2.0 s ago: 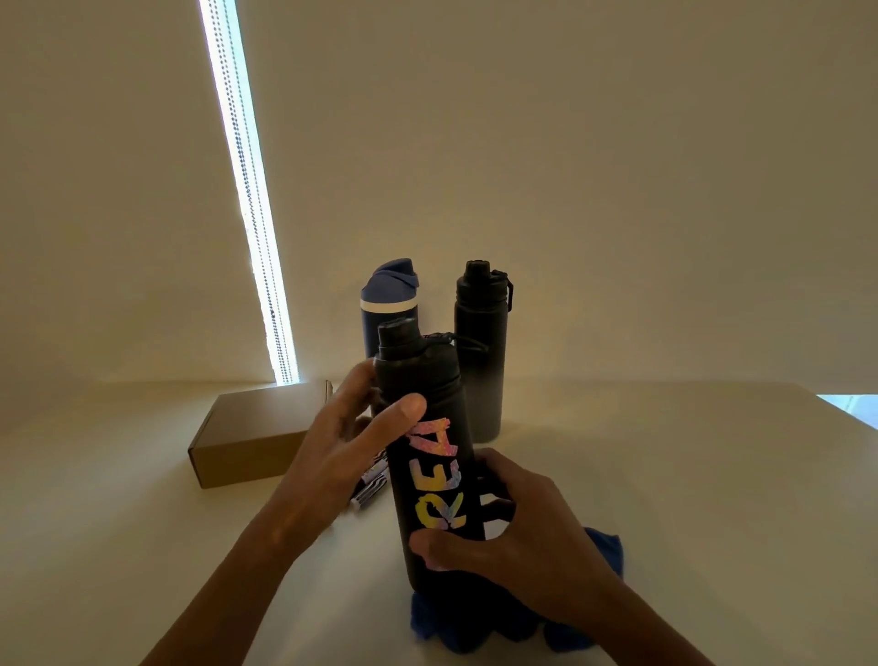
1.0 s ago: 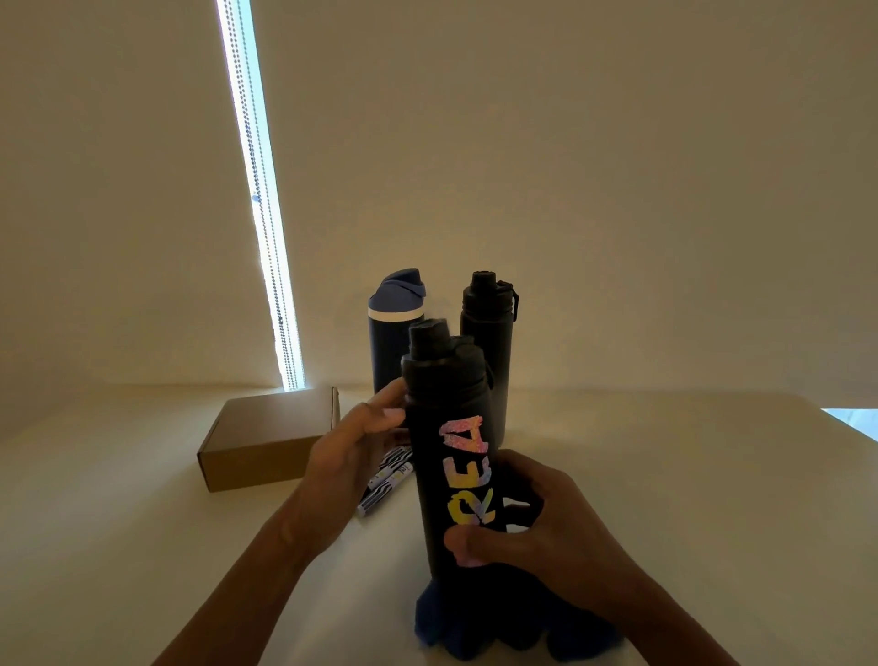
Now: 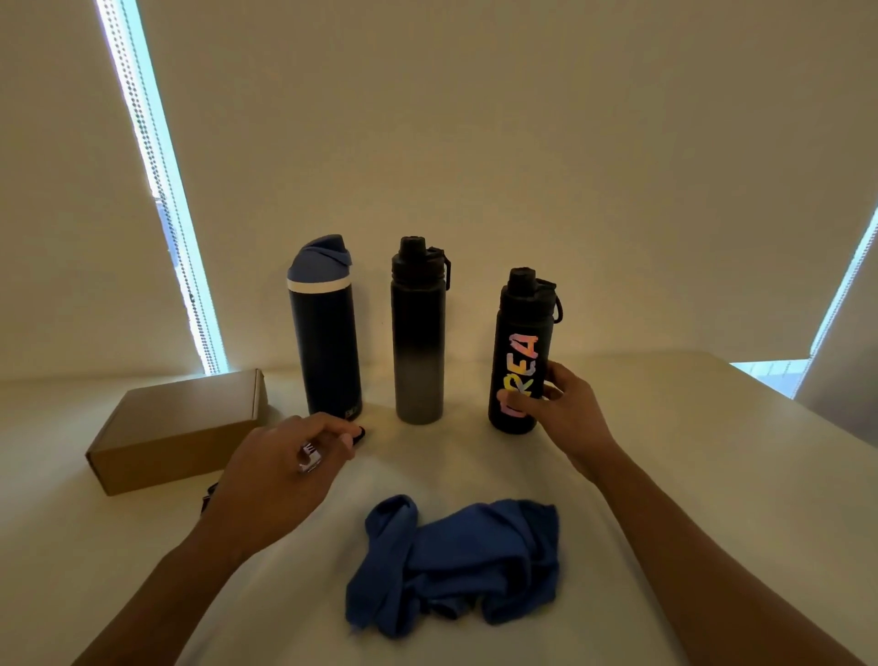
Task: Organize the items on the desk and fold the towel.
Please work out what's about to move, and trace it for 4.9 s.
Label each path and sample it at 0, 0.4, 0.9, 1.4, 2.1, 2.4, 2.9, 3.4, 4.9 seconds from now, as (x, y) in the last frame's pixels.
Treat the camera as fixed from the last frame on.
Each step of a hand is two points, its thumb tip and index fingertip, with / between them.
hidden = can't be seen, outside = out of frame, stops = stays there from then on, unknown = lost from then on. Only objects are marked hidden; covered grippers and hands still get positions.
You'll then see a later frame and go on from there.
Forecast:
black bottle with colorful DREA lettering: (521, 354) (524, 348) (524, 344) (524, 344) (558, 348) (568, 349) (558, 354) (620, 340) (620, 340)
navy bottle with blue lid and white band: (325, 332) (325, 332) (325, 332) (325, 332) (353, 333) (357, 337) (359, 341) (360, 340) (486, 336)
black and gray gradient bottle: (418, 332) (418, 332) (418, 332) (418, 332) (418, 332) (418, 332) (418, 332) (418, 332) (568, 339)
left hand: (341, 449)/(351, 428) (348, 456)/(356, 431) (336, 441)/(331, 410) (341, 393)/(286, 356) (381, 371)/(338, 345) (385, 378)/(344, 350) (385, 383)/(345, 353) (384, 384)/(339, 360) (492, 378)/(461, 350)
right hand: (504, 397)/(524, 364) (510, 393)/(546, 366) (493, 404)/(506, 393) (490, 385)/(538, 371) (536, 387)/(573, 364) (534, 376)/(594, 346) (536, 388)/(579, 371) (490, 384)/(518, 368) (543, 405)/(566, 378)

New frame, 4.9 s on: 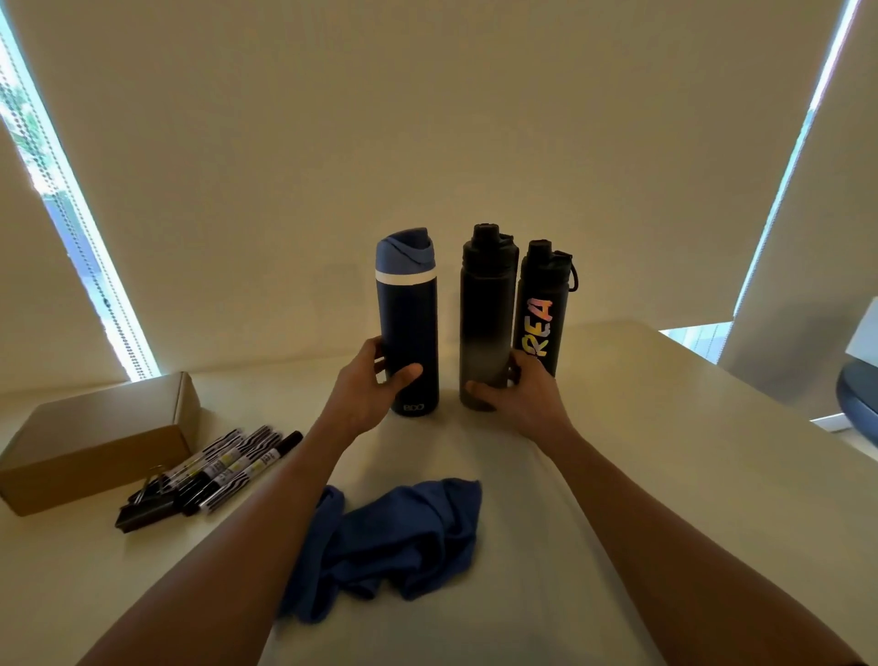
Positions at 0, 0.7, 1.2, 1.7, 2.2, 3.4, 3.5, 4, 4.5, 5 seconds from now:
black bottle with colorful DREA lettering: (540, 316) (540, 316) (540, 316) (540, 316) (538, 317) (521, 320) stops
navy bottle with blue lid and white band: (409, 323) (395, 322) stops
black and gray gradient bottle: (487, 320) (464, 318) stops
brown cardboard box: (99, 441) (99, 441) (99, 441) (99, 441) (99, 441) (99, 441) (99, 441) (99, 441) (140, 426) (131, 427)
left hand: (418, 363)/(389, 337) (421, 390)/(372, 356) (414, 389)/(367, 353) (400, 390)/(354, 360) (411, 402)/(385, 392) (319, 415)/(293, 395) (279, 420)/(257, 400) (37, 450)/(15, 430) (65, 457)/(60, 428) (61, 474)/(58, 429)
right hand: (468, 385)/(494, 357) (450, 383)/(482, 354) (454, 380)/(478, 350) (506, 375)/(532, 369) (525, 370)/(558, 358) (408, 405)/(439, 388) (362, 413)/(392, 392) (141, 454)/(176, 412) (197, 434)/(190, 411) (200, 440)/(181, 411)

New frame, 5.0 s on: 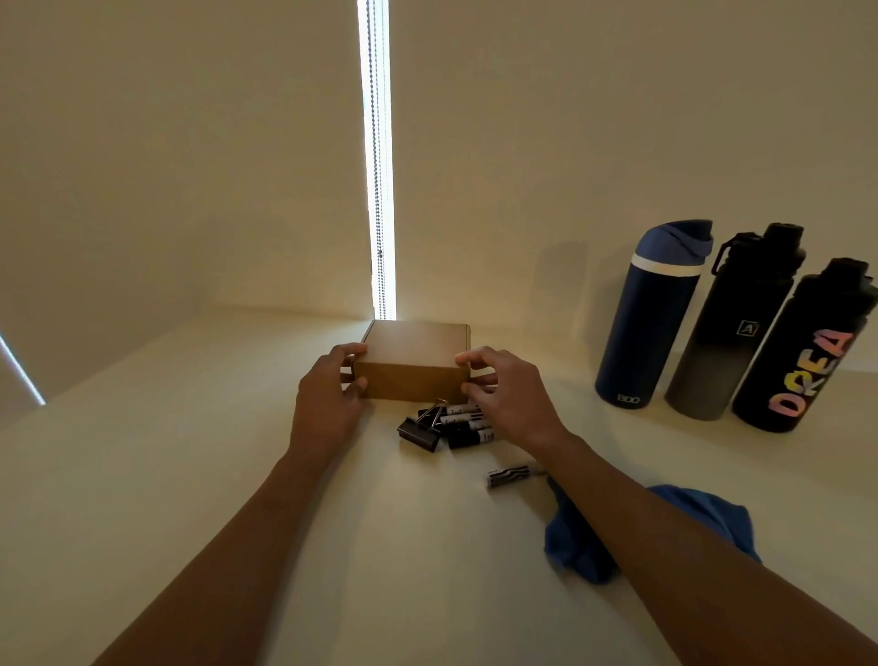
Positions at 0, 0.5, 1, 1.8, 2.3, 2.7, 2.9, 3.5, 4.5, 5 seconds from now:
brown cardboard box: (413, 361) (433, 362) (414, 360) (397, 362) stops
striped marker with black cap: hidden hidden hidden hidden hidden hidden hidden (531, 418) (485, 394) (488, 387)
striped marker with black cap: hidden hidden hidden hidden (485, 434) (494, 436) (531, 426) (545, 414) (543, 413) (531, 392)
striped marker with black cap: hidden hidden hidden hidden (470, 412) (470, 412) (504, 404) (533, 393) (573, 373) (573, 373)
striped marker with black cap: hidden hidden hidden hidden (472, 424) (487, 424) (528, 415) (551, 398) (572, 407) (572, 407)
left hand: (361, 385)/(365, 349) (402, 382)/(402, 354) (350, 382)/(372, 356) (331, 380)/(348, 353) (377, 371)/(375, 349) (389, 377)/(386, 354) (396, 375)/(393, 354) (531, 426)/(529, 409) (493, 419)/(494, 402) (489, 413)/(496, 399)
right hand: (466, 387)/(458, 358) (491, 421)/(485, 405) (468, 383)/(463, 356) (448, 381)/(442, 364) (488, 408)/(484, 394) (503, 439)/(492, 416) (540, 433)/(535, 413) (542, 418)/(537, 402) (558, 447)/(535, 413) (535, 425)/(523, 401)

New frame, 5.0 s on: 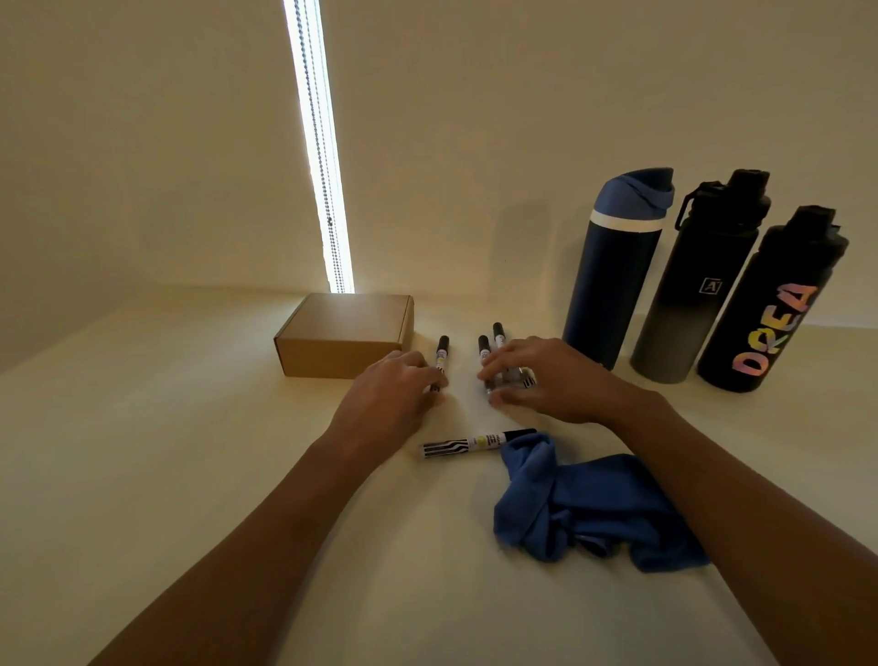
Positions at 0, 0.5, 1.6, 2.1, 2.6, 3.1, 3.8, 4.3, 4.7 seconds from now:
striped marker with black cap: (440, 361) (435, 359) (423, 355) stops
striped marker with black cap: (487, 364) (468, 363) (449, 358) (444, 356) (447, 357) (453, 355) (444, 354) stops
striped marker with black cap: (501, 342) (501, 342) (501, 342) (501, 342) (501, 342) (484, 348) (469, 355) (465, 355) (461, 355)
left hand: (442, 388)/(451, 373) (435, 381)/(445, 369) (424, 377)/(438, 355) (422, 378)/(434, 361) (421, 378)/(435, 362) (455, 384)/(464, 365) (442, 381)/(450, 369) stops
right hand: (491, 398)/(479, 374) (470, 398)/(467, 375) (453, 387)/(448, 365) (441, 387)/(441, 368) (446, 389)/(447, 362) (492, 380)/(486, 358) (472, 381)/(466, 365) (466, 385)/(463, 369) (464, 386)/(462, 371)

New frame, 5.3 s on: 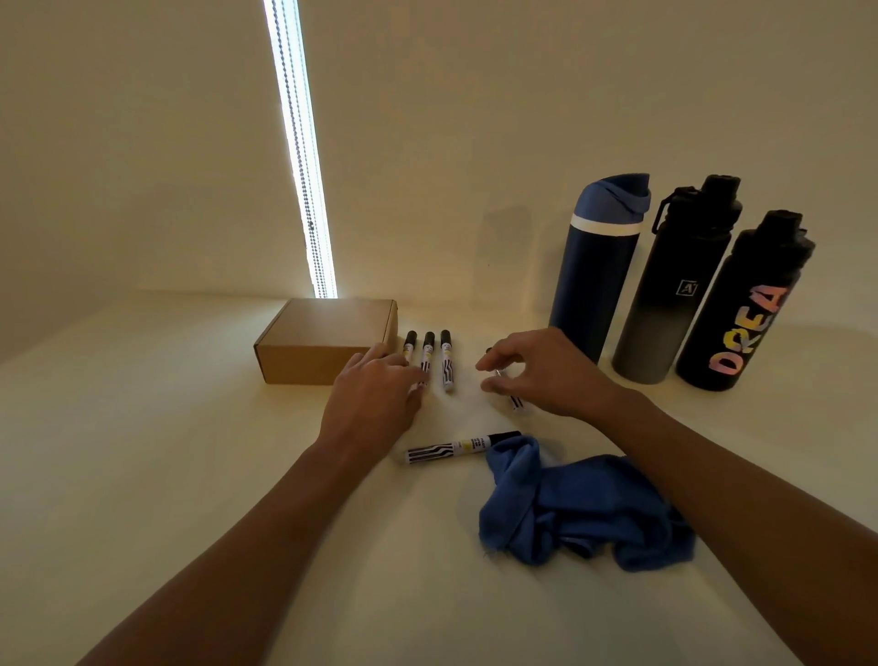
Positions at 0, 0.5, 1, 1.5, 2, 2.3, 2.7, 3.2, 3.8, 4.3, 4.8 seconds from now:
striped marker with black cap: (462, 446) (465, 445) (463, 417) (462, 425) (476, 395) (479, 387) (473, 372) (469, 365) stops
striped marker with black cap: (508, 386) (506, 381) (506, 379) (508, 381) (508, 377) (505, 373) (503, 370) (491, 366) stops
left hand: (424, 384)/(429, 369) (471, 427)/(476, 414) (472, 442)/(479, 415) (436, 467)/(470, 429) (474, 435)/(481, 405) (481, 421)/(484, 393) (483, 402)/(479, 379) (477, 391)/(479, 370) stops
right hand: (484, 386)/(481, 366) (521, 418)/(511, 397) (526, 413)/(517, 390) (523, 414)/(513, 381) (516, 410)/(511, 393) (508, 405)/(506, 387) (505, 399)/(500, 381) (495, 398)/(489, 379) stops

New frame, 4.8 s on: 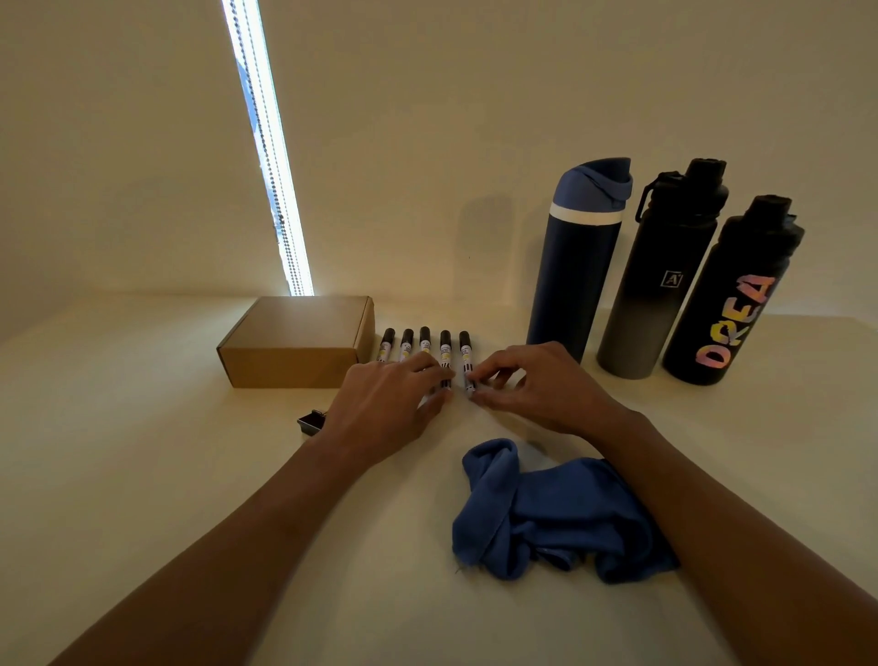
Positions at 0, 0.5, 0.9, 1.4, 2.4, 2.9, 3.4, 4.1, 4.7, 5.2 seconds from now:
striped marker with black cap: (425, 345) (425, 345) (425, 345) (425, 345) (425, 345) (425, 345) (425, 345) (425, 345) (413, 359) (414, 360)
left hand: (453, 386)/(455, 364) (451, 387)/(453, 368) (450, 387)/(452, 367) (451, 387)/(453, 365) (452, 386)/(455, 361) (452, 385)/(455, 360) (451, 385)/(454, 361) (423, 390)/(417, 363) (404, 383)/(404, 368) (401, 383)/(407, 369)
right hand: (474, 393)/(471, 373) (474, 392)/(467, 369) (467, 391)/(462, 370) (473, 395)/(469, 375) (473, 395)/(468, 373) (469, 396)/(466, 372) (469, 396)/(467, 369) (464, 396)/(464, 373) (413, 393)/(411, 366) (412, 392)/(413, 374)

